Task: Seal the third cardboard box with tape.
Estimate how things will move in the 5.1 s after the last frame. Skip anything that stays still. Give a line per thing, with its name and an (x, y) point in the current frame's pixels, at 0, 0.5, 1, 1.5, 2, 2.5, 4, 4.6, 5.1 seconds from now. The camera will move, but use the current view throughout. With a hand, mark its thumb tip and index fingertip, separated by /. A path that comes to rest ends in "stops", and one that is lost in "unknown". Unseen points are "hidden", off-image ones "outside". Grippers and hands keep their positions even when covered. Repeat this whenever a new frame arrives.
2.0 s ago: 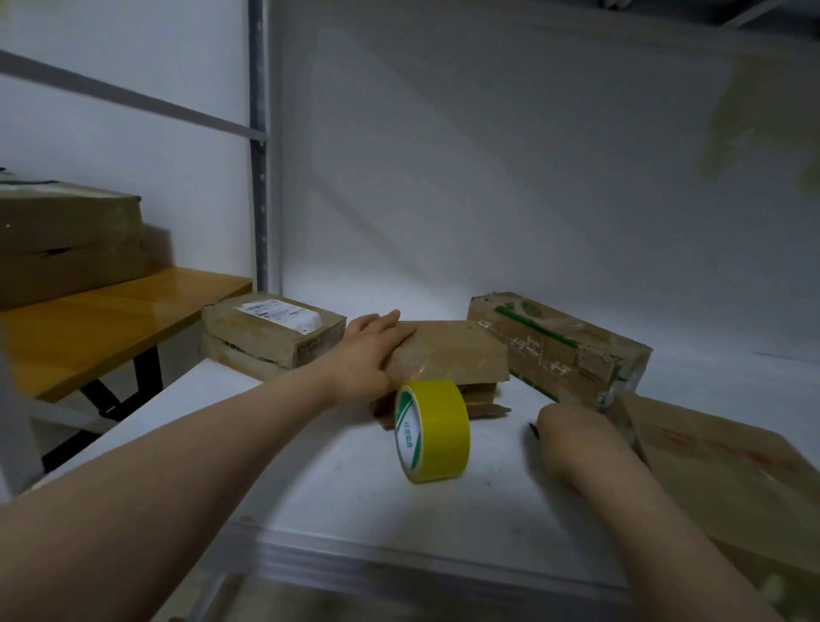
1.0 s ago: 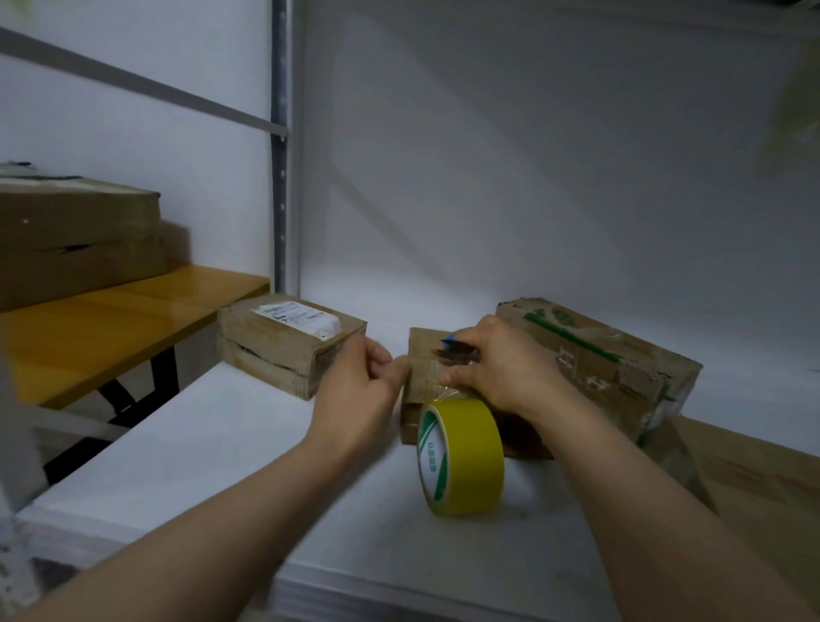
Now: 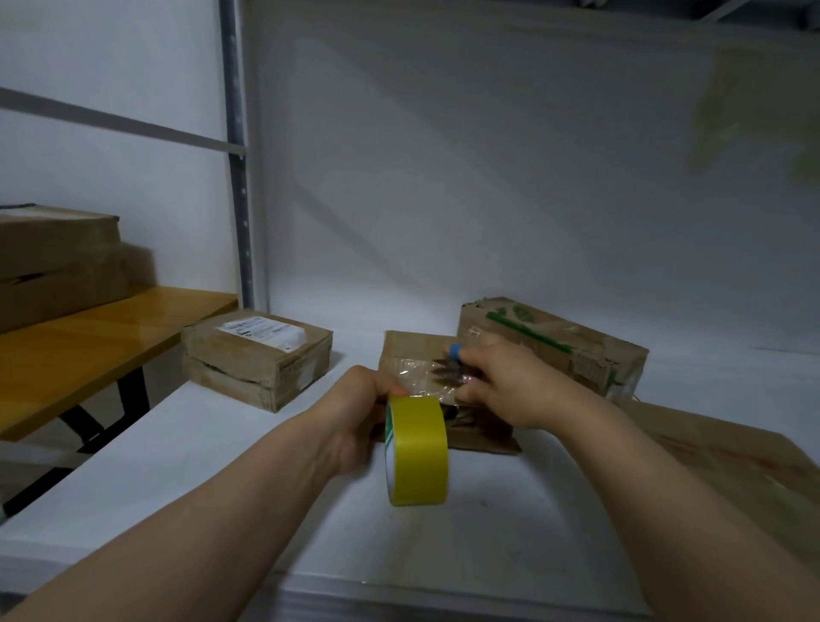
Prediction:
yellow tape roll: (415, 449) (420, 451) (420, 462) (416, 464) (412, 464) (405, 464) (393, 473) stops
small pink-handled snips: (454, 373) (452, 386) (452, 385) (463, 395) (443, 395) (449, 400) (438, 383) (459, 383) (436, 407)
left hand: (410, 406)/(413, 399) (417, 393)/(423, 403) (418, 404)/(421, 410) (413, 415)/(414, 413) (415, 413)/(417, 413) (412, 417)/(418, 419) (404, 424)/(410, 424) stops
right hand: (454, 388)/(449, 361) (455, 396)/(430, 355) (458, 396)/(429, 357) (470, 409)/(451, 376) (451, 402)/(440, 375) (453, 409)/(438, 382) (422, 398)/(432, 342) (464, 392)/(445, 363) (442, 413)/(423, 387)

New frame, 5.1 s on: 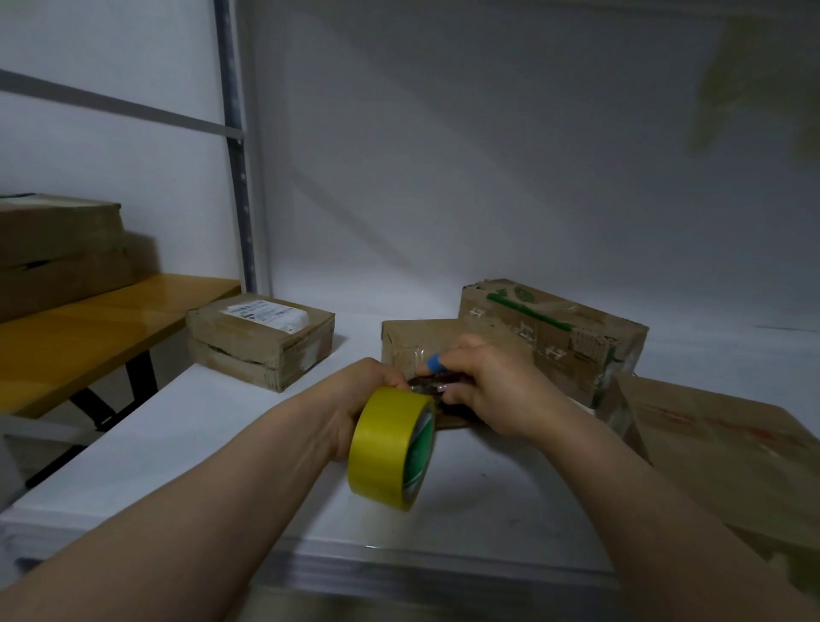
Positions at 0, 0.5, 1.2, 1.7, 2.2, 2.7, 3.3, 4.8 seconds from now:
yellow tape roll: (391, 449) (386, 453) (376, 465) (411, 462) (425, 432) (425, 408) (536, 429) (531, 445)
small cardboard box with torn white label: (436, 364) (436, 364) (436, 364) (436, 364) (436, 364) (436, 364) (456, 368) (406, 364)
small pink-handled snips: (436, 383) (441, 385) (467, 342) (450, 366) (485, 363) (481, 343) (534, 380) (490, 349)
left hand: (407, 402)/(409, 403) (407, 407)/(406, 403) (401, 397)/(401, 394) (434, 394)/(405, 350) (473, 480)/(397, 368) (467, 465)/(392, 345) (456, 421)/(386, 287) (411, 386)/(349, 317)
right hand: (441, 388)/(423, 364) (452, 392)/(435, 370) (429, 331)/(429, 327) (419, 386)/(424, 390) (441, 379)/(451, 390) (434, 358)/(471, 376) (508, 427)/(549, 413) (488, 348)/(512, 338)

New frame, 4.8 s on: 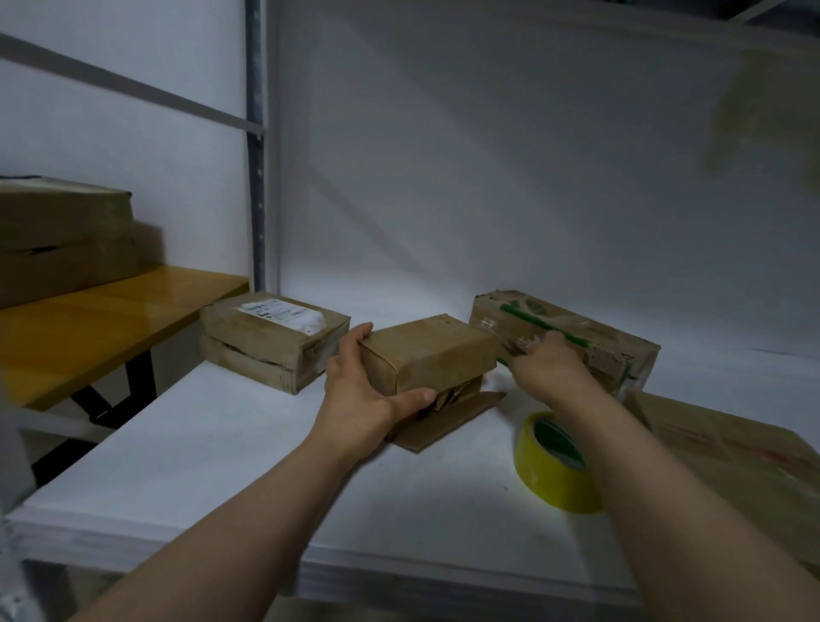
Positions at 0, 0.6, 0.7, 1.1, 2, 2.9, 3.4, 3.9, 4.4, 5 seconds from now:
small cardboard box with torn white label: (429, 372) (402, 342) (402, 340) (426, 325) (450, 344) (394, 331) (394, 325) (413, 344) (418, 356) (410, 396)
small pink-handled snips: (511, 360) (499, 397) (499, 397) (504, 401) (521, 413) stops
left hand: (436, 394)/(372, 322) (400, 341)/(341, 315) (397, 338)/(340, 318) (402, 338)/(383, 341) (469, 414)/(415, 313) (375, 324)/(390, 322) (351, 318)/(397, 327) (378, 333)/(409, 340) (413, 352)/(418, 334) (447, 378)/(426, 370)
right hand: (508, 359)/(530, 350) (517, 397)/(522, 402) (498, 376)/(509, 385) (448, 310)/(467, 331) (435, 330)/(492, 313) (492, 320)/(494, 298) (422, 324)/(448, 290) (432, 333)/(449, 316) (468, 331)/(485, 316) (524, 489)/(545, 459)

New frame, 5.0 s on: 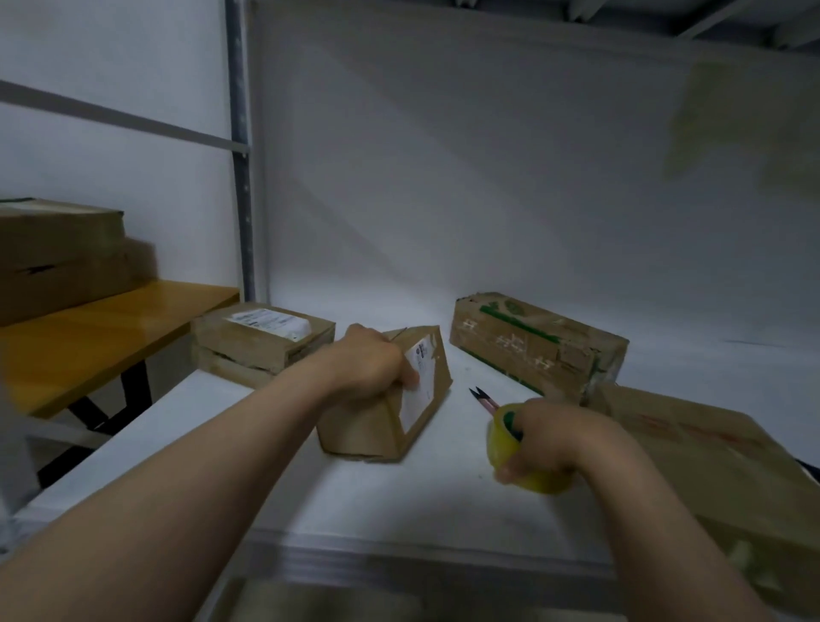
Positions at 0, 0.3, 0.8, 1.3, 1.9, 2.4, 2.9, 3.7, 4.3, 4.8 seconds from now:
yellow tape roll: (525, 448) (526, 423) (542, 311) (420, 283) (390, 317) (366, 323) (364, 326) (390, 315) (371, 330) (366, 324)
small cardboard box with torn white label: (388, 395) (383, 394) (406, 389) (420, 443) (409, 434) stops
left hand: (422, 376)/(404, 371) (408, 378)/(398, 376) (397, 388)/(413, 347) (409, 446)/(452, 381) (391, 427)/(387, 386) (361, 310)/(399, 279) (370, 313)/(385, 310) (315, 303)/(324, 298) (316, 346)/(320, 343) (326, 353)/(329, 354)
right hand: (494, 477)/(516, 449) (508, 425)/(535, 430) (531, 293)/(524, 307) (435, 267)/(422, 271) (401, 300)/(391, 304) (363, 325)/(356, 314) (356, 346)/(353, 320) (401, 299)/(413, 266) (365, 360)/(376, 328) (379, 325)/(395, 298)

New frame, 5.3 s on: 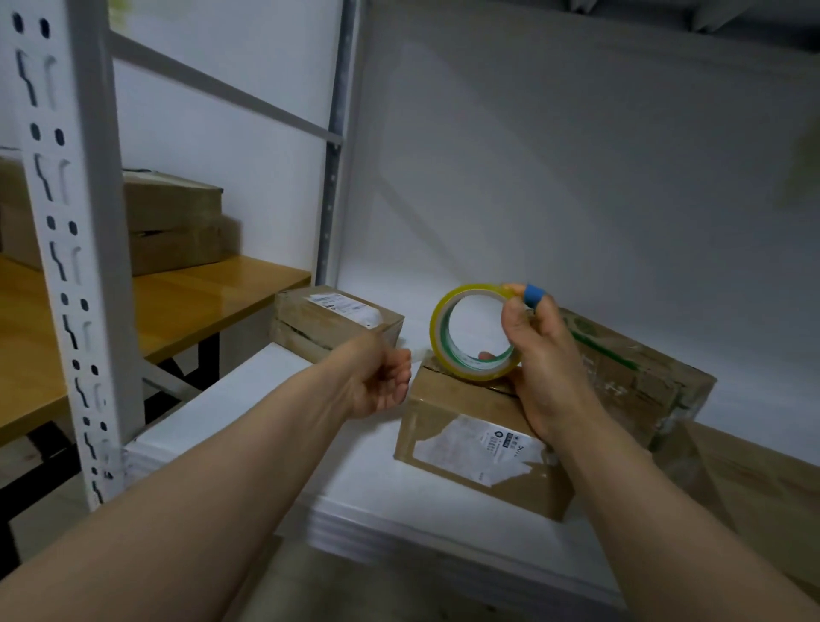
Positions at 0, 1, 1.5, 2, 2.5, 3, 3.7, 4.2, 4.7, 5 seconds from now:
yellow tape roll: (477, 332) (477, 338) (476, 337) (481, 330) (483, 330) (485, 331) (547, 367) (542, 367) (618, 412) (646, 464)
left hand: (399, 366)/(410, 358) (396, 395)/(409, 387) (470, 438)/(467, 331) (460, 383)/(471, 357) (452, 370)/(458, 368) (451, 372)/(452, 345) (450, 363)/(466, 345) (511, 415)/(513, 373) (502, 415)/(506, 361) (504, 417)/(510, 369)
right hand: (507, 295)/(495, 289) (498, 305)/(494, 291) (490, 309)/(487, 292) (475, 336)/(496, 291) (469, 342)/(492, 318) (472, 346)/(489, 318) (532, 332)/(527, 347) (537, 304)/(513, 339) (586, 322)/(590, 371) (604, 371)/(613, 410)

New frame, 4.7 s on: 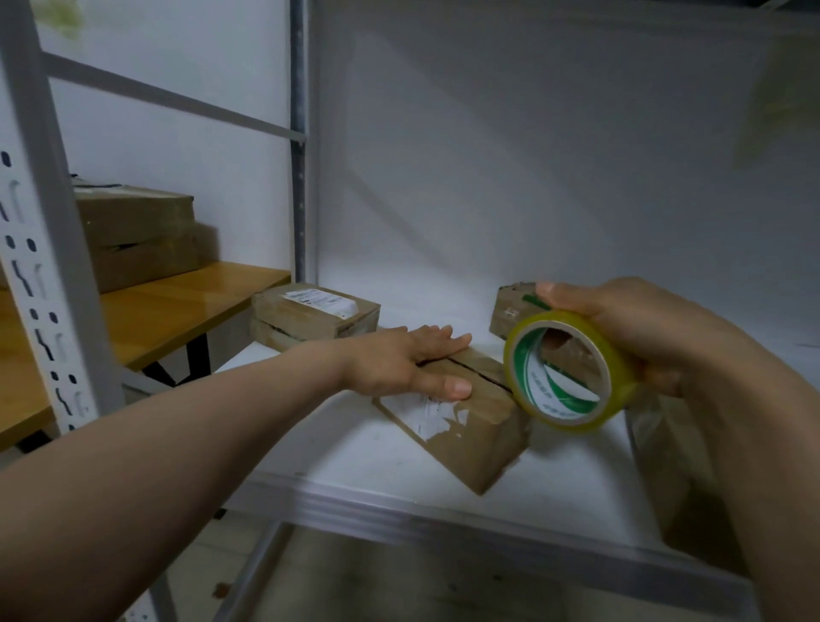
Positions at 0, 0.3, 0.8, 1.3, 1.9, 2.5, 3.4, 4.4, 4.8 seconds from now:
yellow tape roll: (566, 371) (595, 416) (603, 496) (584, 493) (570, 461) (475, 253) (494, 228) (565, 434) (513, 437)
small cardboard box with torn white label: (455, 413) (455, 412) (460, 411) (469, 409) (468, 396) (444, 396) (441, 393) (439, 396) (433, 391)
left hand: (466, 386)/(472, 336) (467, 387)/(476, 343) (471, 386)/(475, 344) (484, 398)/(513, 361) (527, 393)/(531, 343) (419, 299)/(451, 271) (499, 362)/(429, 225) (500, 353)/(469, 305) (476, 362)/(461, 301)
right hand: (533, 290)/(540, 335) (554, 334)/(564, 369) (543, 408)/(569, 454) (520, 415)/(548, 436) (555, 369)/(550, 411) (503, 176)/(474, 230) (508, 146)/(481, 176) (589, 368)/(550, 378) (536, 379)/(514, 395)

